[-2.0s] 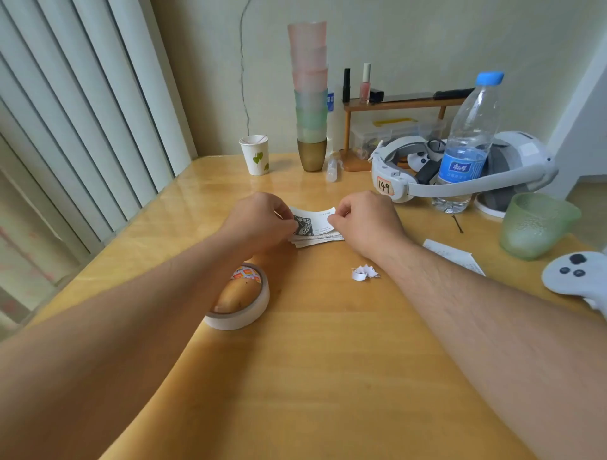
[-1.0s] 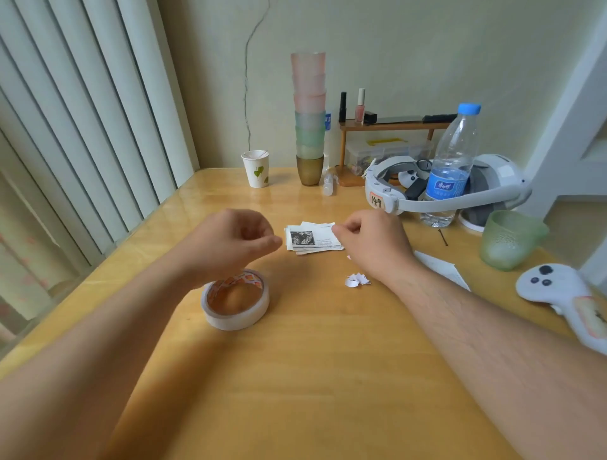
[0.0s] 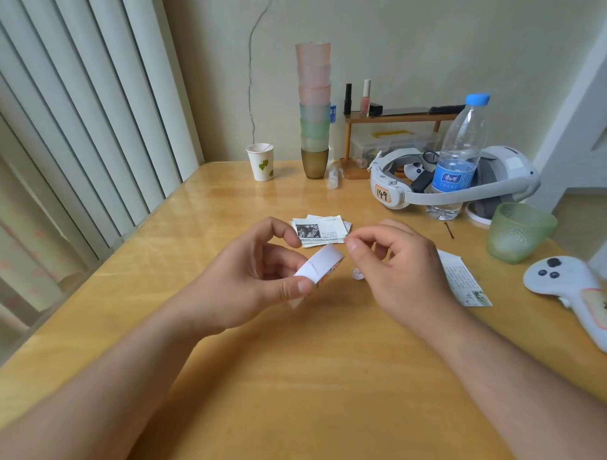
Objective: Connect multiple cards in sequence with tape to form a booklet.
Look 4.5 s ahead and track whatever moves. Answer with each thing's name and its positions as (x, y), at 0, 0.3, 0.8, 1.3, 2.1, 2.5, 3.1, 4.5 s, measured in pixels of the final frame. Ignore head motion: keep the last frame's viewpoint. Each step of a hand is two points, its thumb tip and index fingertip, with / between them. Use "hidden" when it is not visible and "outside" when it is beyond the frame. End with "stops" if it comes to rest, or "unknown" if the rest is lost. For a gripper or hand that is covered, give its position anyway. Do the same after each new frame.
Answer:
roll of white tape: (305, 275) (303, 275) (311, 273) (309, 267) (296, 279) (296, 279) (295, 274) (294, 285)
small piece of double-sided tape: hidden hidden hidden hidden hidden hidden (322, 273) (336, 258)
left hand: (308, 287)/(293, 250) (316, 277)/(303, 249) (319, 286)/(318, 264) (318, 287)/(318, 264) (317, 274)/(315, 271) (317, 274)/(315, 277) (318, 266)/(320, 271) (308, 288)/(323, 268)
right hand: (351, 241)/(346, 247) (332, 265)/(321, 252) (336, 263)/(328, 252) (331, 267)/(332, 264) (327, 275)/(331, 263) (331, 269)/(333, 275) (332, 262)/(331, 268) (336, 259)/(333, 258)

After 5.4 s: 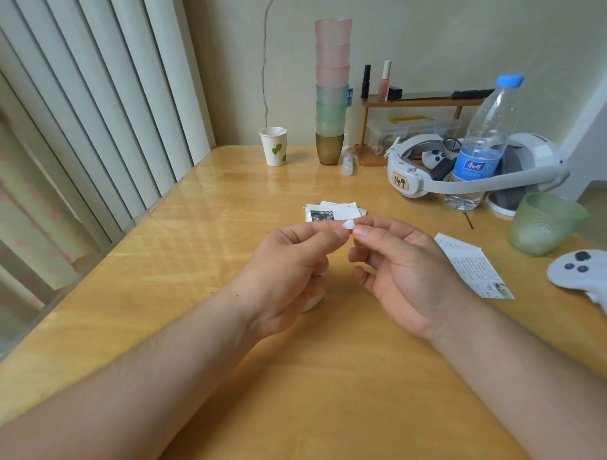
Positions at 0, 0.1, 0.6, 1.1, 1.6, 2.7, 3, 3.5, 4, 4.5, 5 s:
small piece of double-sided tape: (348, 225) (348, 224) (328, 218) (349, 234) (356, 235) (365, 230) stops
white tape backing scrap: hidden hidden hidden hidden hidden hidden hidden hidden hidden (374, 229) (375, 248)
left hand: (346, 236)/(356, 233) (346, 233)/(352, 232) (328, 222)/(335, 231) (320, 212)/(356, 239) (318, 211)/(362, 242) (329, 215)/(372, 234) (329, 212)/(371, 233) (320, 210)/(368, 234) (321, 209)/(365, 231) (328, 214)/(372, 236) (324, 213)/(366, 235)
right hand: (354, 236)/(350, 228) (353, 237)/(347, 230) (356, 233)/(346, 209) (354, 234)/(345, 229) (358, 234)/(351, 237) (369, 235)/(370, 240) (370, 235)/(371, 239) (373, 233)/(375, 236) (386, 225)/(387, 230) (377, 229)/(382, 236) (388, 245)/(375, 249)

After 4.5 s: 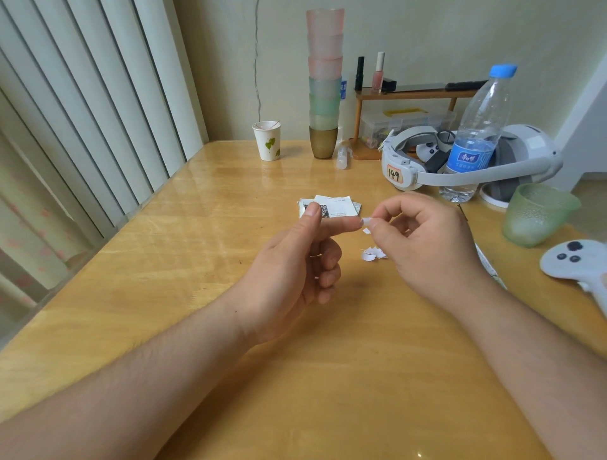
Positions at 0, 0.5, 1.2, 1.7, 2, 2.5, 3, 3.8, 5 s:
small piece of double-sided tape: (360, 223) (356, 221) (388, 232) (402, 225) (412, 236) (393, 213) hidden hidden hidden
text card with small green picture: (490, 269) (490, 269) (495, 274) (499, 267) (490, 255) (491, 200) (430, 204) (432, 215) (448, 239)
white tape backing scrap: (367, 222) (369, 241) hidden hidden hidden hidden hidden hidden hidden
left hand: (320, 206)/(365, 229) (316, 206)/(358, 227) (350, 212)/(388, 241) (372, 206)/(403, 231) (381, 218)/(415, 243) (375, 218)/(394, 220) (365, 223)/(334, 155) (346, 230)/(341, 163) (375, 270)/(379, 234)
right hand: (370, 222)/(375, 228) (382, 238)/(369, 242) (436, 229)/(424, 229) (444, 258)/(446, 236) (442, 257)/(454, 244) (471, 184)/(472, 190) (400, 205)/(392, 207) (386, 218)/(378, 214) (391, 222)/(383, 221)

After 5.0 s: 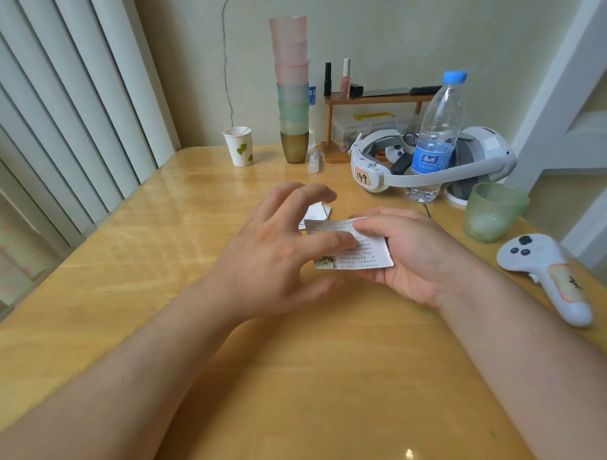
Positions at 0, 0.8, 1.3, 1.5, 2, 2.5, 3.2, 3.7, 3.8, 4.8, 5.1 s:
text card with small green picture: (349, 244) (348, 246) (352, 237) (355, 232) (351, 226) (349, 224) (359, 207) (361, 193) (360, 194) (342, 214) (340, 212)
left hand: (338, 272)/(341, 237) (329, 258)/(340, 243) (323, 252)/(348, 226) (320, 247)/(352, 217) (311, 247)/(345, 215) (308, 243)/(345, 209) (325, 263)/(347, 191) (316, 259)/(310, 161) (307, 244)/(304, 168) (317, 220)/(323, 225) (314, 218)/(319, 227)
right hand: (352, 225)/(344, 223) (342, 239)/(334, 227) (354, 220)/(342, 219) (361, 212)/(346, 213) (357, 224)/(350, 222) (355, 220)/(345, 218) (363, 203)/(343, 190) (368, 202)/(345, 194) (369, 203)/(347, 194) (360, 215)/(343, 210) (391, 200)/(387, 203)

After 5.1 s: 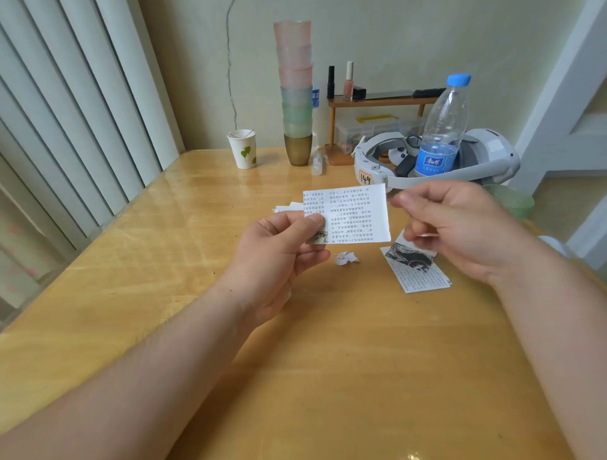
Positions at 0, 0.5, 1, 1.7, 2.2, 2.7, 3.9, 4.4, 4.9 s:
text card with small green picture: (346, 214) (347, 217) (348, 218) (335, 207) (303, 204) (324, 200) hidden hidden hidden
card with large black illustration: (412, 252) (409, 253) (416, 245) (420, 190) (354, 207) (362, 236) (351, 225) stops
left hand: (320, 221)/(324, 230) (322, 223)/(326, 230) (323, 223)/(326, 230) (311, 217)/(307, 214) (311, 220)/(306, 215) (306, 219)/(299, 220) (308, 222)/(322, 223) (312, 223)/(328, 230) (319, 224)/(326, 230)
right hand: (396, 203)/(392, 205) (413, 234)/(417, 223) (407, 245)/(421, 233) (442, 173)/(430, 168) (387, 211)/(382, 206) (382, 220)/(384, 214) (373, 210)/(375, 213) (374, 210)/(376, 211) (377, 212)/(377, 207)

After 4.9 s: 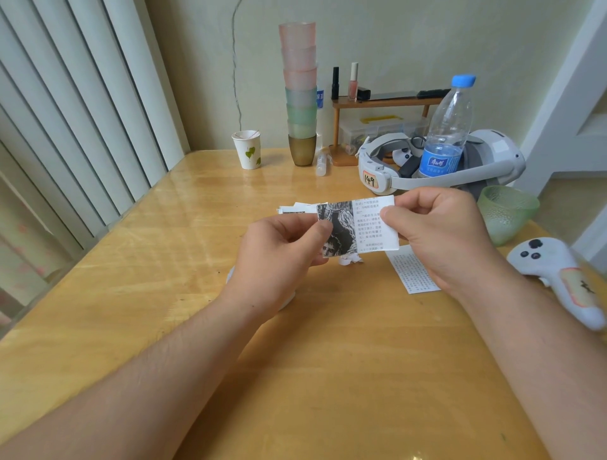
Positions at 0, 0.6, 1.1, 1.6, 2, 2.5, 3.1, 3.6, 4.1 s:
card with large black illustration: (358, 226) (356, 225) (355, 225) (357, 224) (358, 227) (345, 228) (342, 248) (345, 220) (355, 245)
left hand: (323, 224)/(330, 230) (324, 227)/(338, 231) (324, 226)/(331, 227) (325, 225)/(336, 223) (325, 224)/(329, 205) (336, 231)/(344, 229) (341, 258)/(323, 272) (339, 232)/(345, 226) (342, 254)/(338, 264)
right hand: (381, 212)/(380, 208) (376, 214)/(383, 208) (377, 217)/(394, 203) (365, 221)/(356, 208) (359, 227)/(352, 217) (348, 235)/(338, 225) (352, 254)/(374, 264) (348, 223)/(342, 213) (350, 257)/(355, 243)

